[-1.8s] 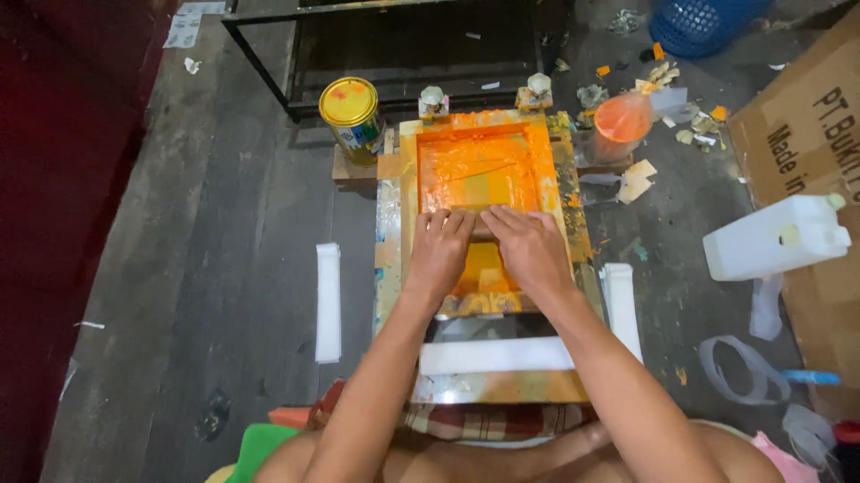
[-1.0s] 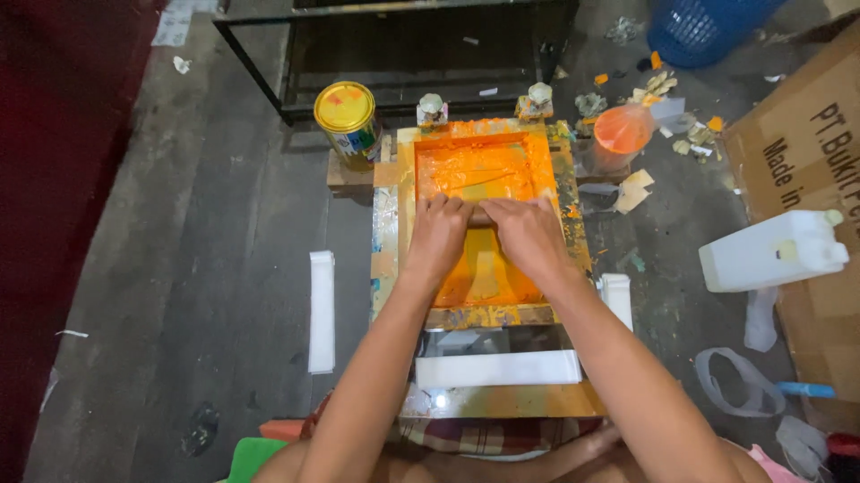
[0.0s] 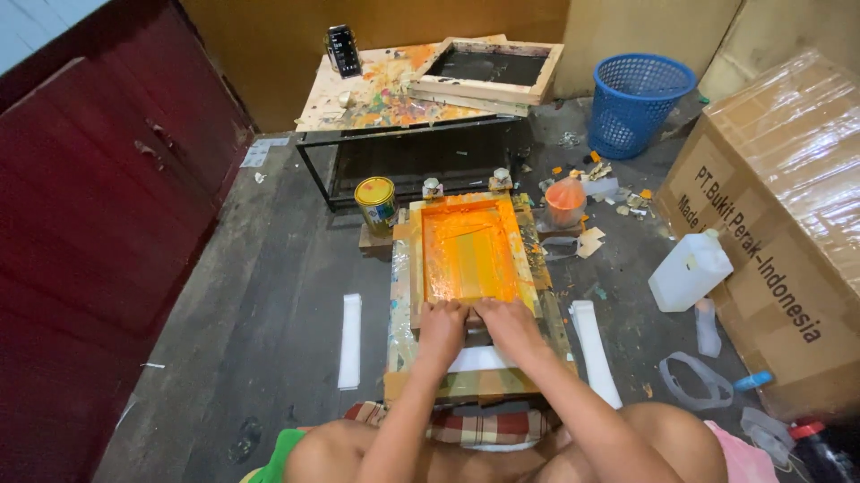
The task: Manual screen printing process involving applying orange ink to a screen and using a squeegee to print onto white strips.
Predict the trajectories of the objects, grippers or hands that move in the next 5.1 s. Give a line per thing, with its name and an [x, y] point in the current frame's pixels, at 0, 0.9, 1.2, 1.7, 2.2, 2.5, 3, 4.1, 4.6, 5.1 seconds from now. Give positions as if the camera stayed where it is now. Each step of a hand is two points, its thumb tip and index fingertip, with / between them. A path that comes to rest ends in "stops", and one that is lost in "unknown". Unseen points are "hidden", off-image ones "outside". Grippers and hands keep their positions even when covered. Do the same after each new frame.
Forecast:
wooden squeegee: [472, 314] [475, 300] [476, 300] [476, 297] [472, 300] [468, 266] [461, 232] [473, 300] stops
left hand: [462, 320]/[466, 313] [466, 317]/[472, 303] [467, 316]/[474, 303] [468, 313]/[475, 301] [468, 309]/[471, 295] [461, 271]/[464, 259] [453, 232]/[456, 223] [458, 307]/[460, 306] [466, 309]/[468, 305] [466, 314]/[474, 301]
right hand: [495, 318]/[478, 312] [490, 319]/[475, 306] [490, 319]/[476, 305] [490, 317]/[475, 306] [483, 297]/[479, 293] [479, 267]/[469, 261] [470, 231]/[463, 226] [497, 303]/[483, 300] [488, 309]/[479, 304] [487, 313]/[480, 304]

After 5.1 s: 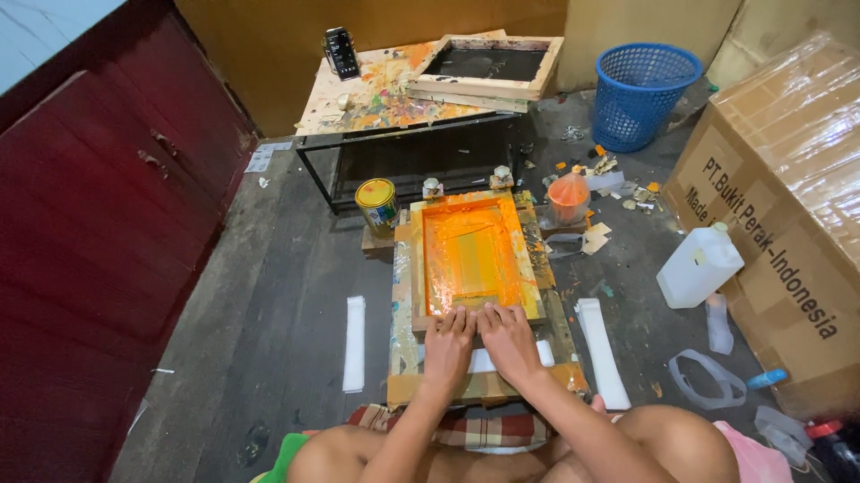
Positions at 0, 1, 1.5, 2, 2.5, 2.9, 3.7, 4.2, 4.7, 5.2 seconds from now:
wooden squeegee: [476, 307] [474, 304] [470, 311] [459, 251] [460, 238] [466, 274] [475, 317] [474, 307] stops
left hand: [467, 326]/[474, 313] [462, 325]/[471, 312] [464, 319]/[469, 303] [451, 256]/[455, 243] [450, 244]/[456, 231] [456, 280]/[461, 276] [460, 326]/[465, 321] [471, 333]/[471, 310] stops
right hand: [488, 325]/[480, 315] [482, 322]/[478, 312] [485, 324]/[470, 305] [473, 257]/[459, 242] [476, 245]/[461, 233] [484, 277]/[467, 271] [494, 332]/[474, 312] [494, 336]/[477, 313] [492, 339]/[477, 313] [488, 329]/[473, 315]

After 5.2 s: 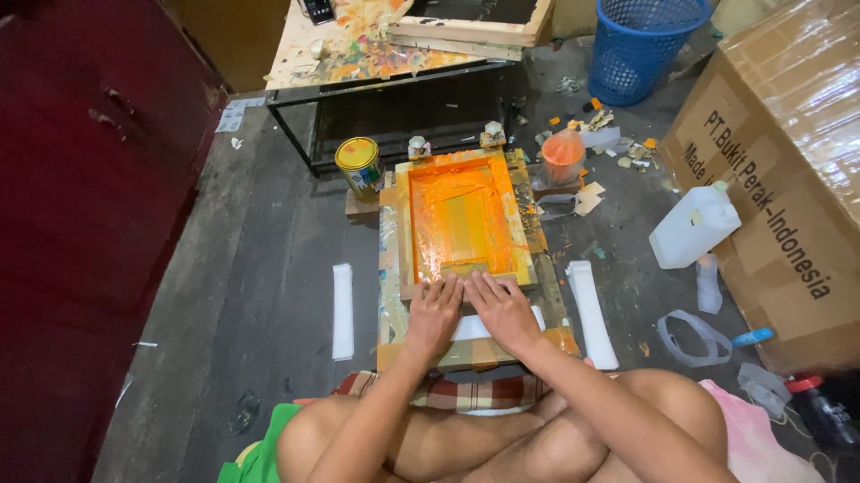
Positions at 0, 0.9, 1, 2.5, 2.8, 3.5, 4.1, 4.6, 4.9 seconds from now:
left hand: [458, 295]/[463, 280] [456, 281]/[462, 267] [454, 265]/[459, 253] [448, 273]/[449, 272] [450, 290]/[450, 291] [456, 292]/[459, 281] stops
right hand: [481, 295]/[465, 282] [481, 280]/[464, 267] [478, 267]/[463, 254] [480, 268]/[463, 260] [488, 290]/[472, 278] [481, 292]/[467, 285] stops

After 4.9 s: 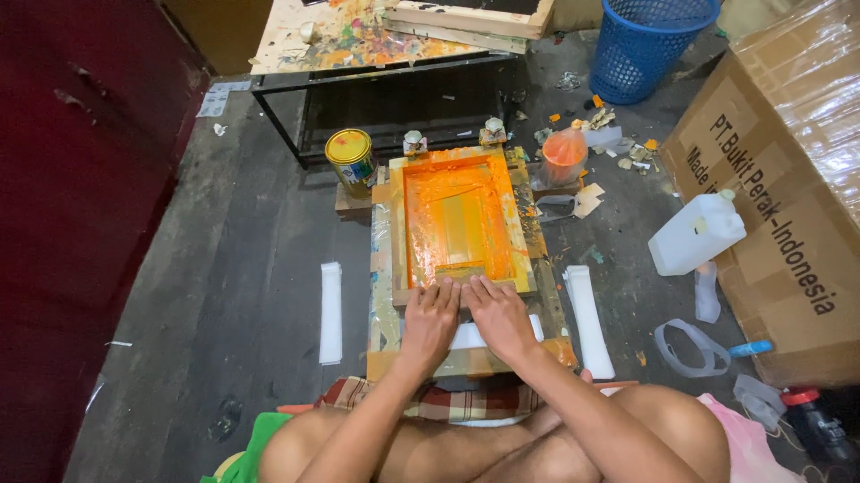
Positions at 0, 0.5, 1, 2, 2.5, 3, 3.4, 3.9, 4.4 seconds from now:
wooden squeegee: [461, 278] [461, 286] [451, 209] [458, 255] [462, 282] stops
left hand: [454, 301]/[460, 283] [449, 298]/[456, 278] [438, 232]/[444, 217] [445, 269]/[449, 260] [447, 298]/[453, 279] [458, 315]/[461, 290] stops
right hand: [478, 304]/[463, 285] [479, 295]/[466, 279] [470, 231]/[458, 215] [483, 262]/[472, 252] [487, 291]/[478, 282] [483, 309]/[469, 292] stops

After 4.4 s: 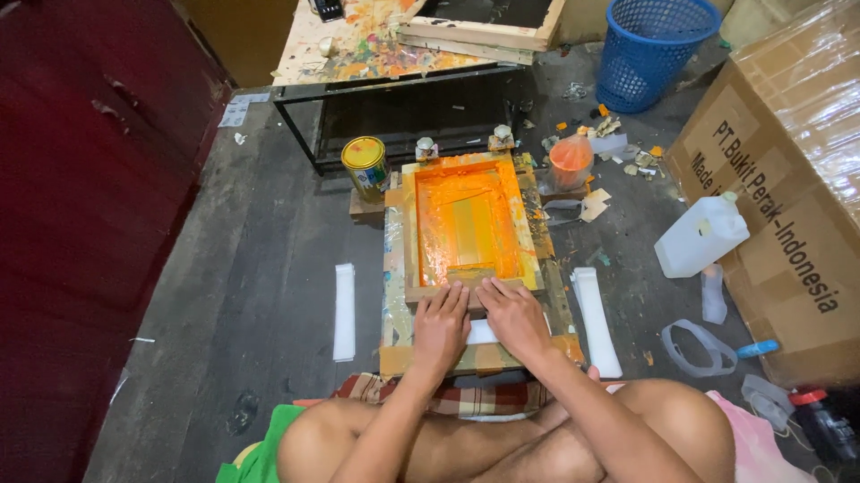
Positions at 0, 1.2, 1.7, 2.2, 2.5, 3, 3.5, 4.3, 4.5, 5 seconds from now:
wooden squeegee: [472, 279] [459, 212] [456, 201] [466, 256] [468, 281] [472, 283] stops
left hand: [466, 313]/[468, 289] [448, 217]/[453, 205] [446, 205]/[451, 193] [454, 263]/[457, 260] [455, 292]/[455, 286] [460, 298]/[464, 286] [476, 315]/[471, 285] [473, 311]/[472, 282] [472, 309]/[472, 283] [466, 302]/[472, 282]
right hand: [490, 308]/[478, 291] [472, 213]/[461, 204] [470, 201]/[459, 194] [489, 261]/[475, 255] [499, 287]/[480, 278] [497, 288]/[482, 278] [493, 305]/[479, 285] [489, 308]/[478, 284] [489, 305]/[477, 284] [491, 298]/[476, 284]

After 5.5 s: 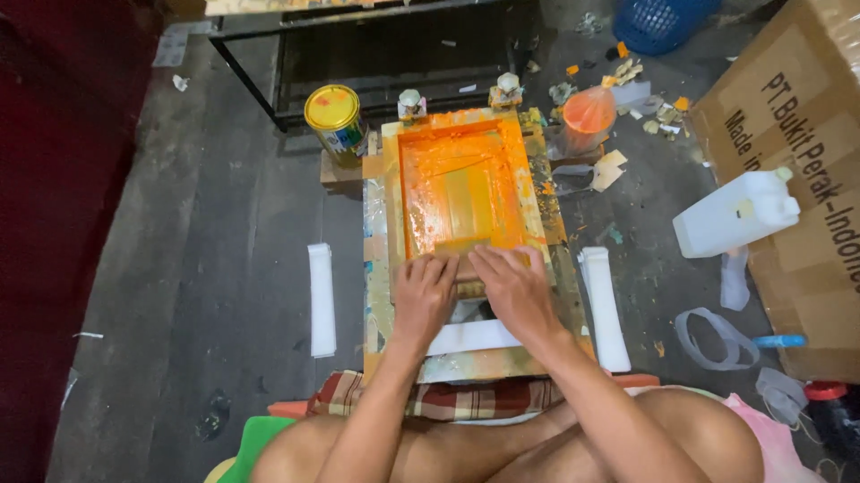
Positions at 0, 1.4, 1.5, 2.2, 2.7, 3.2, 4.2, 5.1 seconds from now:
wooden squeegee: [465, 263] [459, 223] [462, 237] [470, 275] [470, 276] [469, 273] [470, 269] [456, 202]
left hand: [454, 273]/[458, 256] [446, 229]/[447, 226] [449, 245]/[450, 241] [456, 290]/[457, 275] [460, 307]/[465, 281] [465, 311]/[465, 283] [462, 307]/[464, 281] [448, 215]/[449, 198]
right hand: [484, 271]/[468, 257] [480, 219]/[467, 222] [488, 239]/[474, 237] [499, 282]/[485, 277] [493, 302]/[476, 287] [492, 299]/[477, 281] [488, 296]/[476, 275] [468, 199]/[465, 194]

